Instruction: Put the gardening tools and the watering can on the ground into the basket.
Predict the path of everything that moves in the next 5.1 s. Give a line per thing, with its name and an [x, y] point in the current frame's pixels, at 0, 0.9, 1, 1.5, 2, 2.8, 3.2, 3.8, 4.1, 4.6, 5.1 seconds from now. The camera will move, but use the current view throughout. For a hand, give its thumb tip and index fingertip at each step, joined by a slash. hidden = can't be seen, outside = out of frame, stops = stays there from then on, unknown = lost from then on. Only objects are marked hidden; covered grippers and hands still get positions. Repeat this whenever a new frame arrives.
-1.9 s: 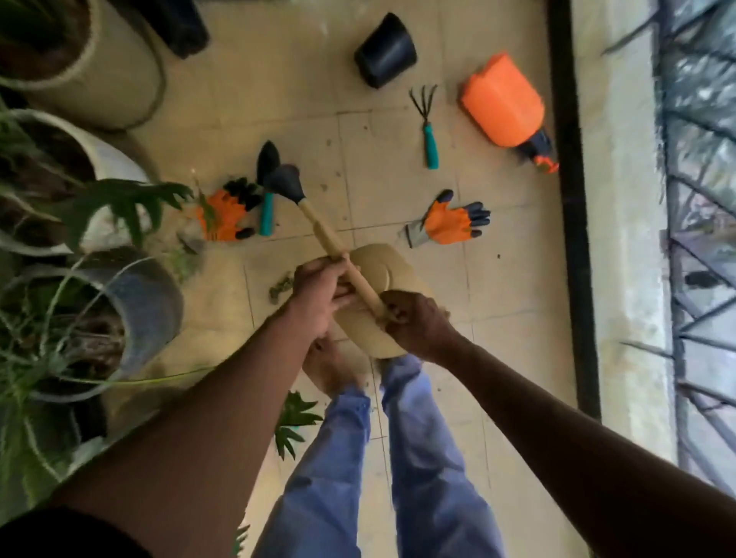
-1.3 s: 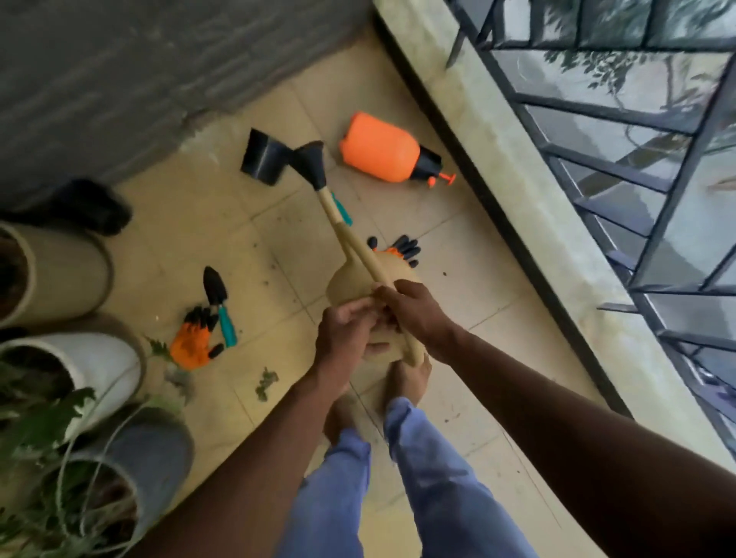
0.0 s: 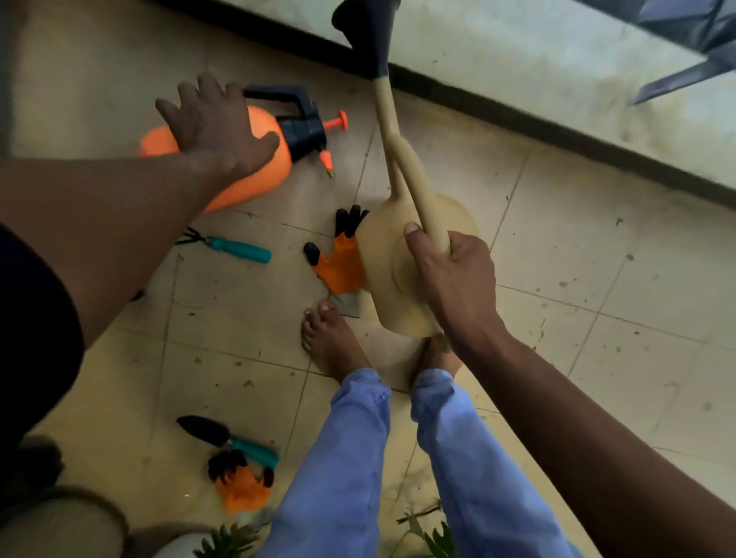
beige watering can: [414, 255] [483, 267] [519, 280] outside outside outside outside outside outside outside outside
orange spray bottle: [241, 159] [277, 214] [299, 224] [514, 298] [734, 375] outside outside outside outside outside outside
left hand: [319, 255]/[317, 248] [305, 179]/[288, 166] [351, 193]/[325, 185] [599, 318]/[564, 373] outside outside outside outside outside outside outside
right hand: [413, 222]/[424, 268] [468, 226]/[476, 273] [503, 238]/[506, 291] [696, 388]/[697, 452] outside outside outside outside outside outside outside

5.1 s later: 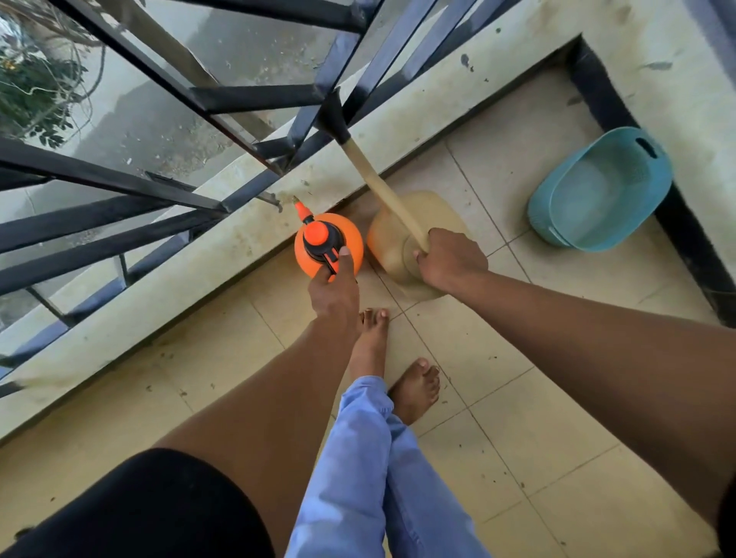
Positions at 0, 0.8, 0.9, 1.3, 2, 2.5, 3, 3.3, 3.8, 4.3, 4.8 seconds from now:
beige watering can: [414, 238] [401, 239] [402, 245] [406, 253] [397, 245] [403, 254] [402, 255] [399, 260] stops
orange spray bottle: [329, 245] [322, 260] [321, 260] [320, 266] [322, 274] [323, 277] [326, 282] [323, 284] [323, 284] [323, 284] hidden
left hand: [344, 251]/[353, 268] [344, 270]/[345, 279] [343, 270]/[344, 279] [339, 281]/[341, 294] [345, 302]/[343, 305] [345, 304]/[346, 312] [356, 313]/[351, 316] [346, 340]/[343, 349] [291, 448]/[290, 461] outside outside
right hand: [417, 245]/[430, 249] [413, 254]/[419, 247] [415, 260]/[421, 253] [414, 272]/[420, 267] [394, 261]/[409, 256] [408, 270]/[417, 267] [415, 277]/[423, 264] [417, 290]/[422, 265] [313, 398]/[319, 372] outside/[193, 540] outside

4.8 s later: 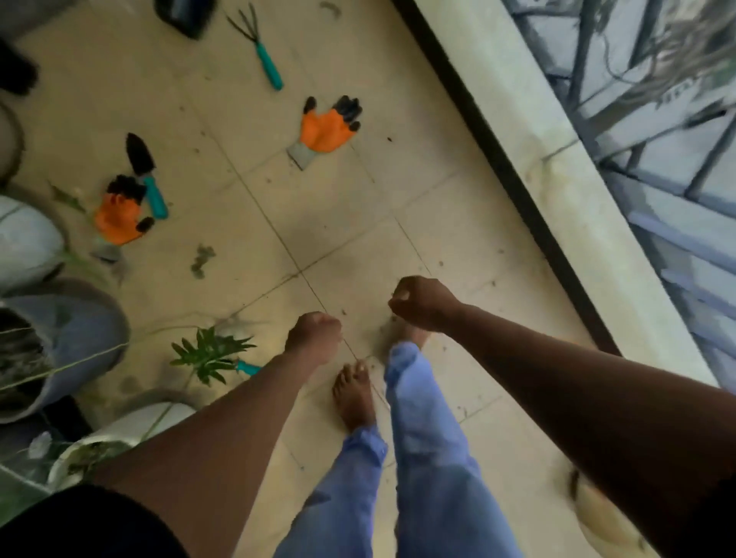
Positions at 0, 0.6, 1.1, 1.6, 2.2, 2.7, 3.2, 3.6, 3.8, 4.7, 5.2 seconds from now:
bunch of dry green leaves: [202, 261] [202, 261] [202, 261] [202, 261] [206, 254] [218, 225] [237, 186] [235, 142] [234, 118] [278, 97] [263, 73]
left hand: [338, 323]/[345, 328] [283, 194]/[292, 202] [205, 167]/[216, 174] [223, 218]/[227, 227] [244, 228]/[253, 239] [216, 222]/[210, 222] [229, 186]/[234, 178] [207, 132]/[208, 126] [226, 105]/[225, 100] [274, 83]/[273, 80] [261, 64]/[274, 60]
right hand: [395, 301]/[400, 302] [307, 162]/[309, 165] [248, 131]/[251, 136] [214, 182]/[211, 183] [216, 224]/[210, 223] [212, 213]/[199, 213] [227, 168]/[231, 177] [195, 114]/[198, 122] [249, 74]/[246, 77] [337, 5]/[332, 9] [260, 48]/[253, 46]

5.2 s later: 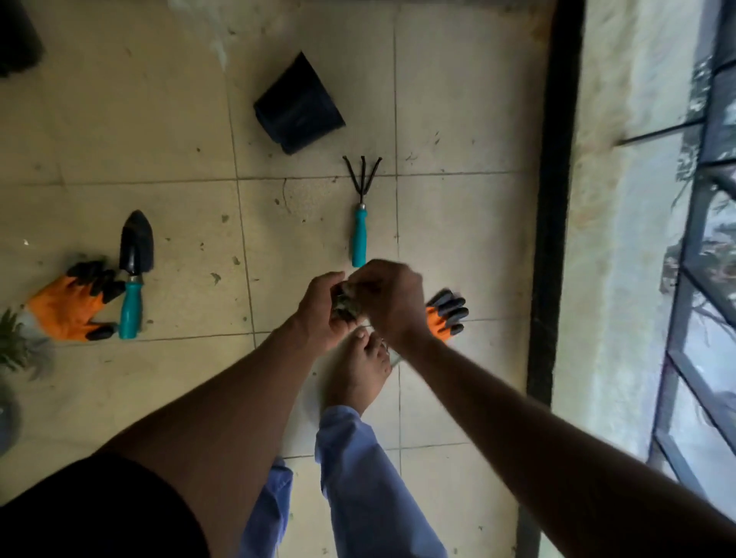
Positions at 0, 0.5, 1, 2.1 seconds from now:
orange and black gardening glove: [440, 319] [418, 321] [480, 329] [436, 308]
bunch of dry green leaves: [344, 303] [317, 301] [307, 384] [119, 383]
left hand: [347, 276]/[365, 283] [325, 277]/[323, 289] [321, 354]/[317, 370] [119, 357]/[115, 367]
right hand: [357, 294]/[349, 288] [409, 331]/[409, 315] [469, 327]/[477, 318] [94, 309]/[72, 299]

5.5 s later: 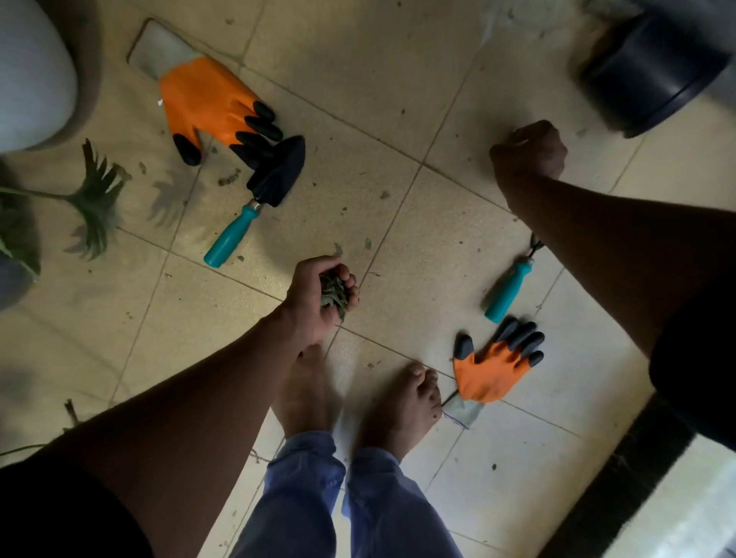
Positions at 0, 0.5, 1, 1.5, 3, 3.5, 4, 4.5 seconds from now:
bunch of dry green leaves: [333, 291] [330, 298] [342, 294] [317, 296] [263, 339] [246, 406] outside outside
small black plastic pot: [653, 74] [653, 74] [648, 87] [602, 121] stops
left hand: [343, 261]/[344, 277] [338, 268]/[340, 284] [351, 265]/[353, 280] [325, 267]/[327, 281] [266, 309]/[267, 327] [250, 360]/[258, 383] outside outside
right hand: [471, 316]/[511, 319] [471, 332]/[535, 322] [469, 325]/[522, 322] [434, 213]/[432, 201] [325, 255]/[323, 244] [257, 411]/[260, 400] outside outside

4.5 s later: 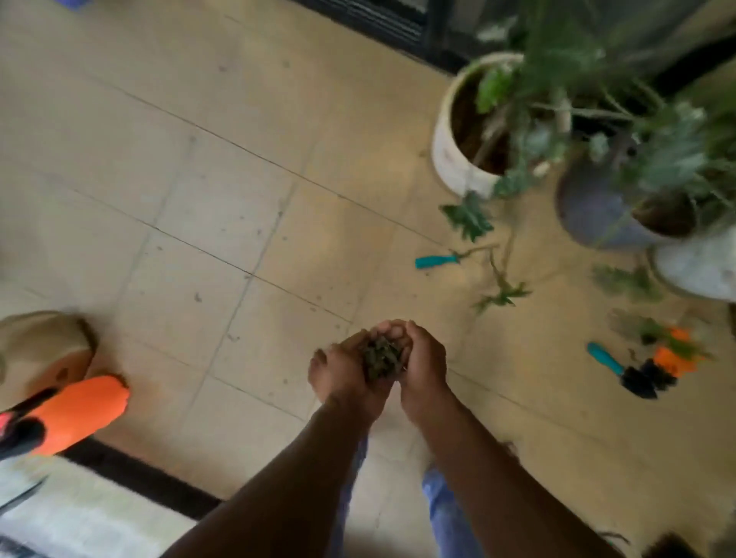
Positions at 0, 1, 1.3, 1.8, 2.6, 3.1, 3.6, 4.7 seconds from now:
bunch of dry green leaves: [382, 357] [16, 10] outside outside hidden hidden hidden hidden
left hand: [369, 340]/[388, 333] outside/[8, 6] outside outside outside [311, 134]/[314, 151] [482, 357]/[466, 364] [637, 501]/[629, 499]
right hand: [402, 330]/[384, 333] [21, 24]/[4, 5] outside outside outside [352, 172]/[351, 175] [484, 374]/[481, 374] [628, 538]/[625, 529]

